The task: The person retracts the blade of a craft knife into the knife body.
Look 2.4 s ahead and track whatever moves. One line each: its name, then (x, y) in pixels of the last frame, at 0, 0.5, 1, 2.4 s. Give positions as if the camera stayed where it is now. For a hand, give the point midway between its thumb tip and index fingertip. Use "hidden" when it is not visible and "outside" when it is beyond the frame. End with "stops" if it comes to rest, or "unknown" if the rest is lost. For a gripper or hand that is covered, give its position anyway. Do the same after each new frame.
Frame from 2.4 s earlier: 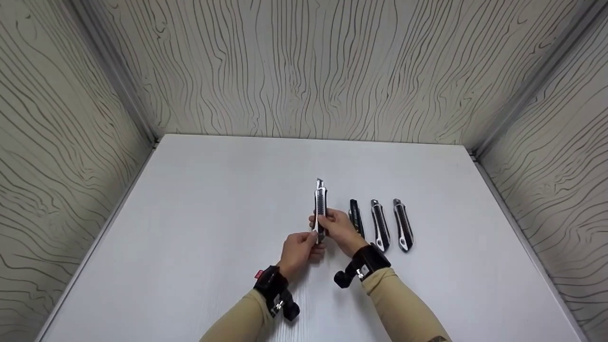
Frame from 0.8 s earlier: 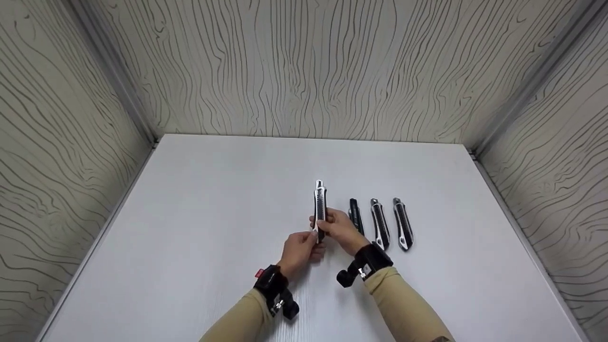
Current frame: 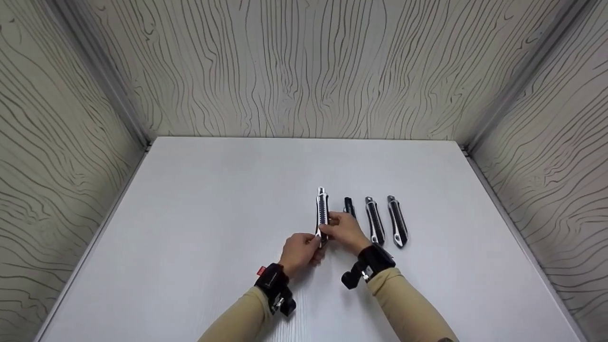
left hand: (329, 252) (328, 252) (327, 252) (296, 235)
right hand: (327, 231) (329, 235) (329, 238) (359, 222)

